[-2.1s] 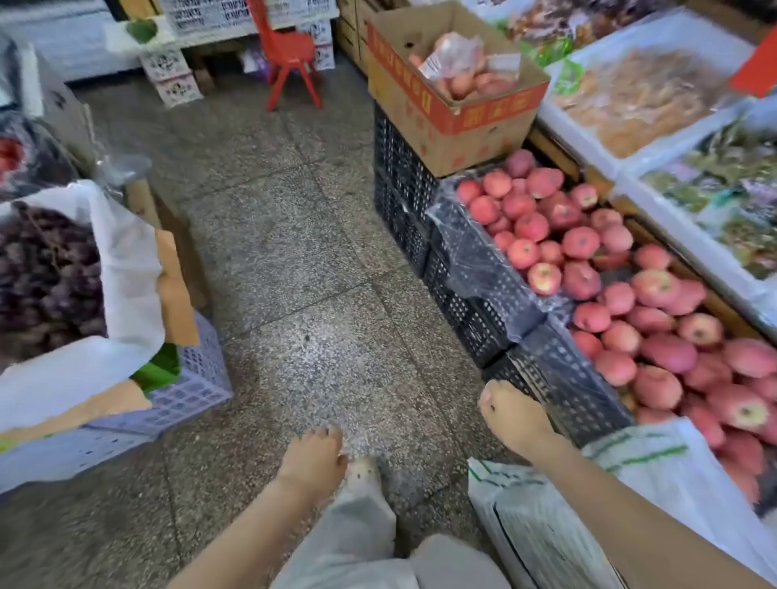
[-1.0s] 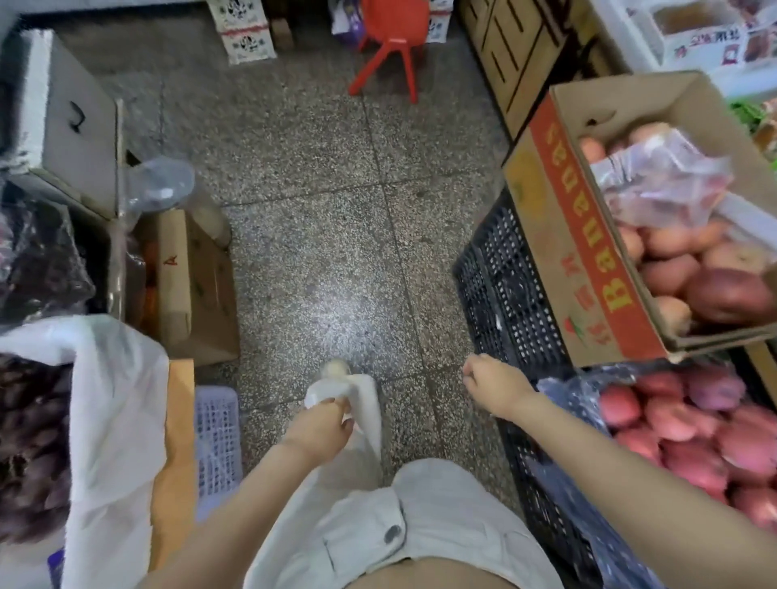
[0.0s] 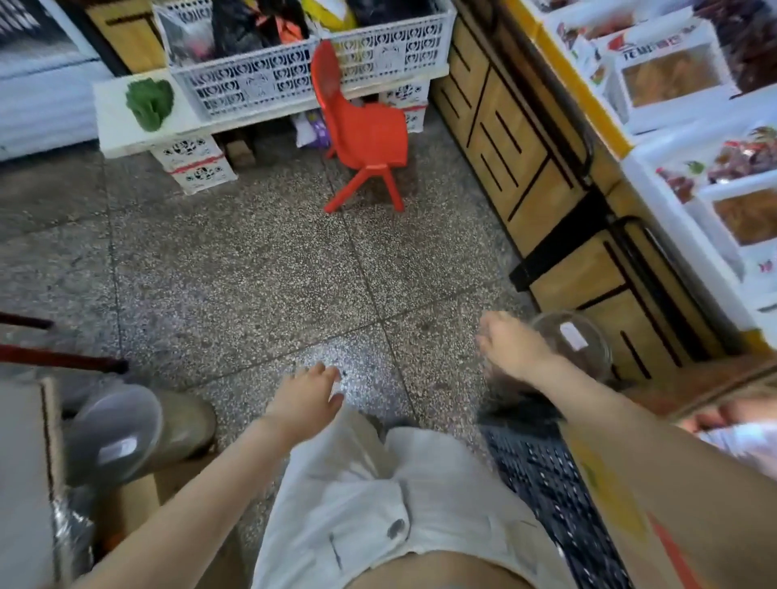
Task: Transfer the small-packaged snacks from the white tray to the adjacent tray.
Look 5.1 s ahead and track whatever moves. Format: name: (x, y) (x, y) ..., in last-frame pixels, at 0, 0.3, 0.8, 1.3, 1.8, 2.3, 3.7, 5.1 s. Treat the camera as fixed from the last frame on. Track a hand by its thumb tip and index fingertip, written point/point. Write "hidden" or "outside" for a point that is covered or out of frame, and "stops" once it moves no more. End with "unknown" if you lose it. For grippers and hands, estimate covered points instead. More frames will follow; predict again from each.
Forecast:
red-edged dark snack packet: hidden hidden hidden hidden hidden (548, 9) outside hidden
left hand: (344, 377)/(342, 359) (342, 217)/(344, 208) (377, 121)/(383, 119) (441, 10)/(442, 13) outside outside outside outside
right hand: (481, 320)/(483, 314) (473, 168)/(478, 162) (466, 127)/(466, 123) outside/(523, 4) outside (559, 5)/(559, 5) outside outside

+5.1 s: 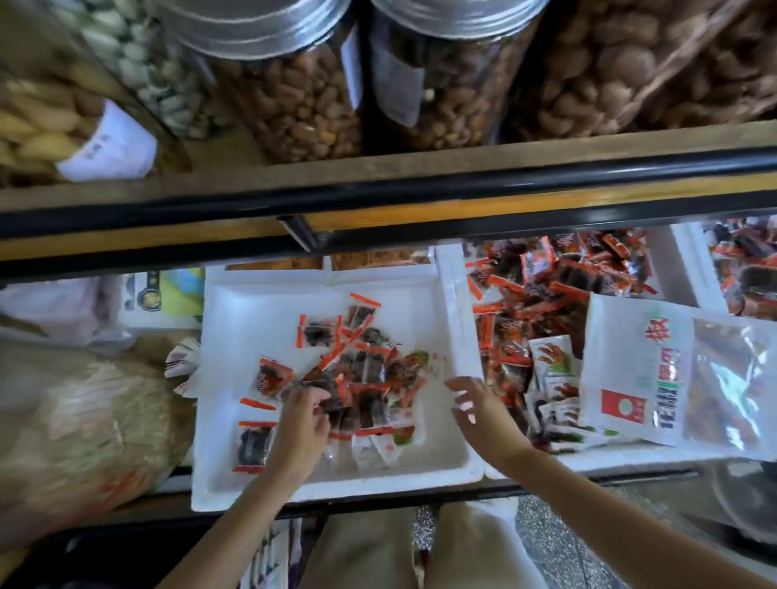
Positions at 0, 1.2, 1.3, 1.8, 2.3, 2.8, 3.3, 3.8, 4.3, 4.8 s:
bunch of red-edged dark snack packets: (404, 376) (377, 403) (374, 401) (361, 403) (391, 412) (444, 384) (593, 266) hidden hidden hidden
bunch of red-edged dark snack packets: (322, 389) (300, 373) (287, 370) (297, 411) (297, 412) (332, 377) (507, 274) hidden hidden hidden
left hand: (326, 415)/(332, 401) (313, 380)/(299, 370) (303, 380)/(293, 373) (304, 423)/(292, 407) (309, 429)/(291, 389) (347, 376)/(331, 368) (516, 279)/(495, 268) (332, 403)/(329, 381) (281, 384)/(274, 353) (282, 377)/(273, 376)
right hand: (457, 406)/(445, 382) (387, 404)/(384, 396) (382, 401)/(385, 381) (368, 407)/(379, 402) (402, 406)/(411, 403) (457, 383)/(458, 383) (572, 271)/(568, 279) (439, 356)/(433, 328) (352, 372)/(372, 315) (362, 372)/(375, 350)

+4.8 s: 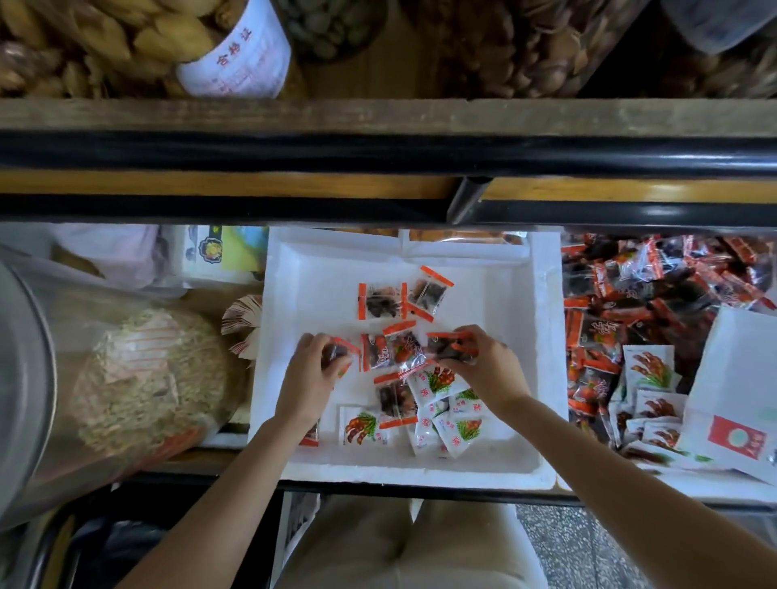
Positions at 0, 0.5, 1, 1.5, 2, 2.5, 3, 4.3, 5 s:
bunch of red-edged dark snack packets: (452, 347) (508, 370) (515, 379) (674, 298) hidden hidden hidden hidden hidden
red-edged dark snack packet: (340, 353) (384, 354) (376, 380) (570, 277) hidden hidden hidden hidden hidden
red-edged dark snack packet: (382, 301) (382, 301) (382, 301) (382, 301) (382, 301) (383, 302) (381, 338) (385, 398) (536, 333)
red-edged dark snack packet: (429, 293) (429, 293) (429, 293) (429, 293) (429, 293) (424, 295) (450, 339) (409, 362) (637, 330)
left hand: (349, 351)/(339, 349) (397, 370)/(376, 336) (402, 386)/(386, 378) (592, 268)/(568, 275) (489, 353)/(494, 340) (379, 328)/(382, 295) (386, 328)/(386, 302) (398, 414)/(374, 383) (541, 337)/(522, 329)
right hand: (438, 358)/(451, 335) (497, 382)/(515, 363) (507, 390)/(522, 372) (673, 285)/(670, 294) (577, 358)/(570, 334) (442, 308)/(423, 269) (442, 346)/(454, 309) (405, 382)/(413, 377) (635, 341)/(630, 340)

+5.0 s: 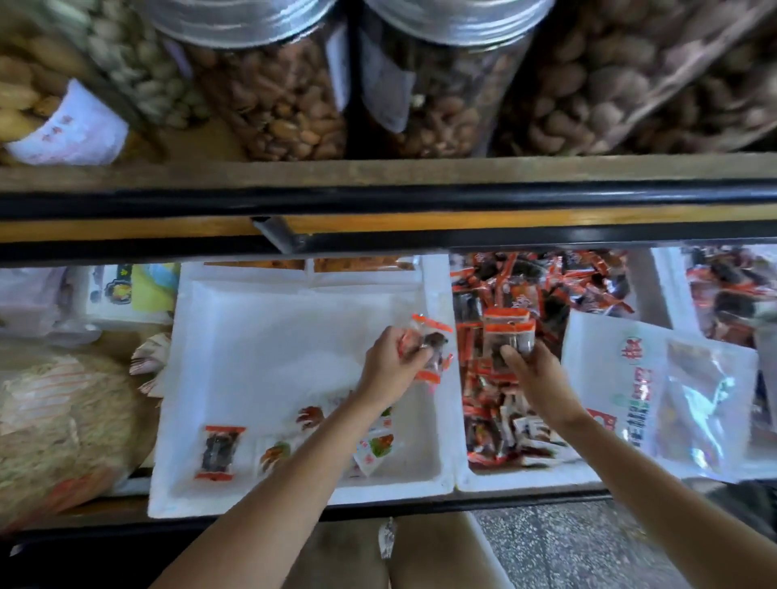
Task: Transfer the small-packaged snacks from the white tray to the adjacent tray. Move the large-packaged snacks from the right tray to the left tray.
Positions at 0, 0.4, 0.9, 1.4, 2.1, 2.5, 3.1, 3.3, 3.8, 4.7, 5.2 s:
red-edged dark snack packet: (429, 346) (517, 274) hidden hidden hidden hidden hidden hidden hidden hidden hidden
red-edged dark snack packet: (507, 336) (569, 276) hidden hidden hidden hidden hidden hidden hidden hidden hidden
red-edged dark snack packet: (218, 452) (218, 452) (218, 452) (229, 459) (372, 399) (513, 286) hidden hidden hidden hidden hidden
small white snack packet: hidden hidden (359, 409) (359, 409) (359, 409) (359, 409) (359, 409) (364, 406) (315, 409) (622, 396) (729, 308)
small white snack packet: (401, 380) (401, 380) (401, 380) (401, 380) (401, 380) (401, 380) (395, 388) (394, 404) (382, 410) (695, 436) outside
left hand: (427, 349)/(413, 344) (527, 288)/(516, 272) (313, 419)/(315, 403) (229, 440)/(248, 411) (362, 395)/(364, 374) (388, 402)/(396, 369) (353, 420)/(345, 391) (367, 416)/(350, 386) (316, 411)/(307, 402) (664, 409)/(660, 372) outside/(752, 306)
right hand: (504, 346)/(504, 346) (567, 284)/(566, 285) (435, 398)/(424, 377) (337, 430)/(334, 388) (380, 404)/(383, 394) (490, 301)/(508, 294) (386, 406)/(392, 357) (371, 420)/(401, 385) (363, 415)/(392, 400) (718, 437)/(706, 421) outside

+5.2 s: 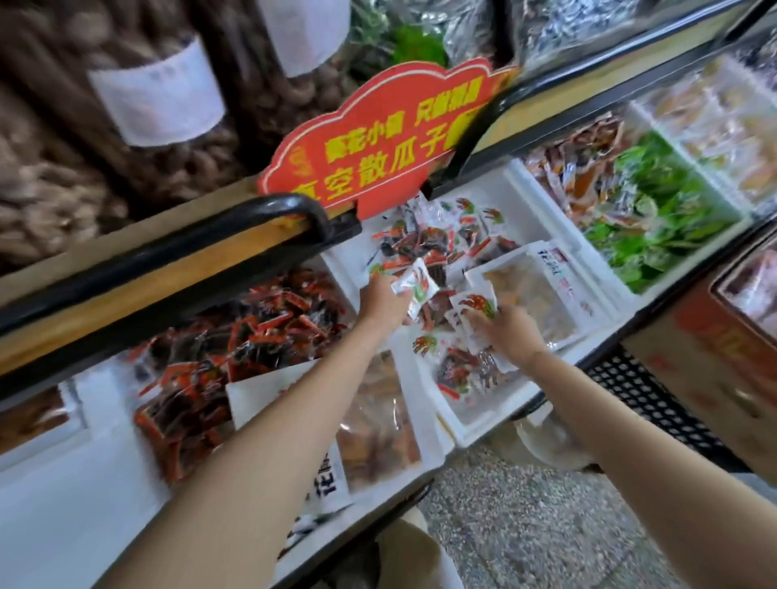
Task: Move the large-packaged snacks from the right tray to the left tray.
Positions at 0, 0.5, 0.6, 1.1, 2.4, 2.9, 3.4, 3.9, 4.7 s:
small white snack packet: (416, 287) (415, 265) (415, 265) (415, 265) (415, 265) (415, 265) (415, 265) hidden hidden
small white snack packet: (475, 306) (429, 288) (436, 291) (436, 291) (436, 291) (436, 291) (436, 291) hidden hidden
bunch of small white snack packets: hidden hidden hidden hidden outside outside (246, 431) (326, 350) (400, 252)
bunch of small white snack packets: hidden hidden hidden hidden outside (138, 566) (394, 377) (395, 267) hidden
left hand: (406, 291)/(399, 291) (395, 300)/(396, 287) (366, 338)/(369, 327) outside outside outside (251, 427)/(249, 415) (329, 351)/(328, 351) (404, 260)/(392, 250)
right hand: (466, 308)/(481, 329) (446, 294)/(441, 281) (418, 324)/(411, 312) (146, 575)/(139, 554) outside (143, 565)/(162, 546) (398, 380)/(404, 398) (385, 272)/(399, 267) (471, 239)/(476, 229)

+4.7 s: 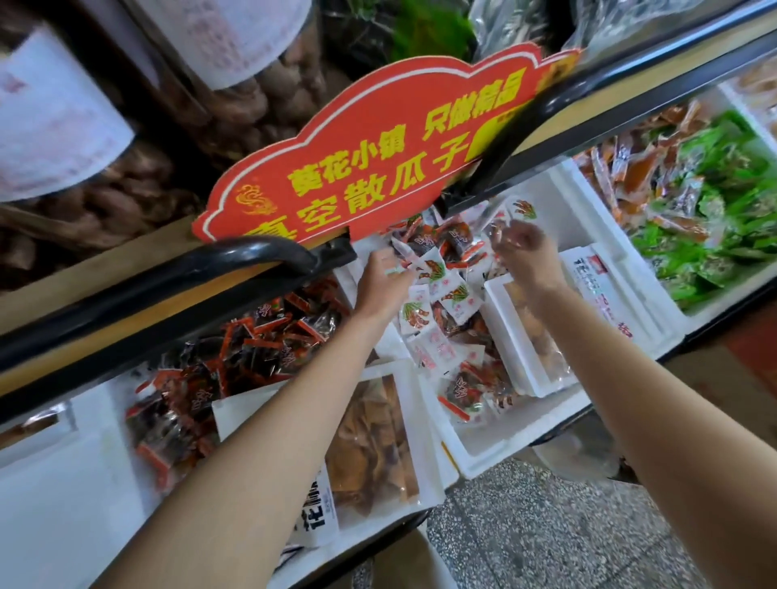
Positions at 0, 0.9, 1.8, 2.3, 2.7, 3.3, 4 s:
large white bag of rice crackers: (340, 455) (340, 455) (340, 455) (340, 455) (340, 455) (332, 452) (269, 478)
small white snack packet: outside outside outside (301, 440) (419, 301) (413, 319) (413, 319)
small white snack packet: hidden hidden outside (386, 467) (532, 273) hidden hidden
left hand: (411, 273)/(398, 258) outside outside (269, 466)/(261, 465) (415, 300)/(401, 288) (278, 406)/(272, 379) (136, 498)/(142, 515)
right hand: (491, 250)/(498, 236) outside outside (384, 452)/(377, 456) (525, 276)/(538, 295) (404, 420)/(413, 404) (363, 433)/(367, 444)

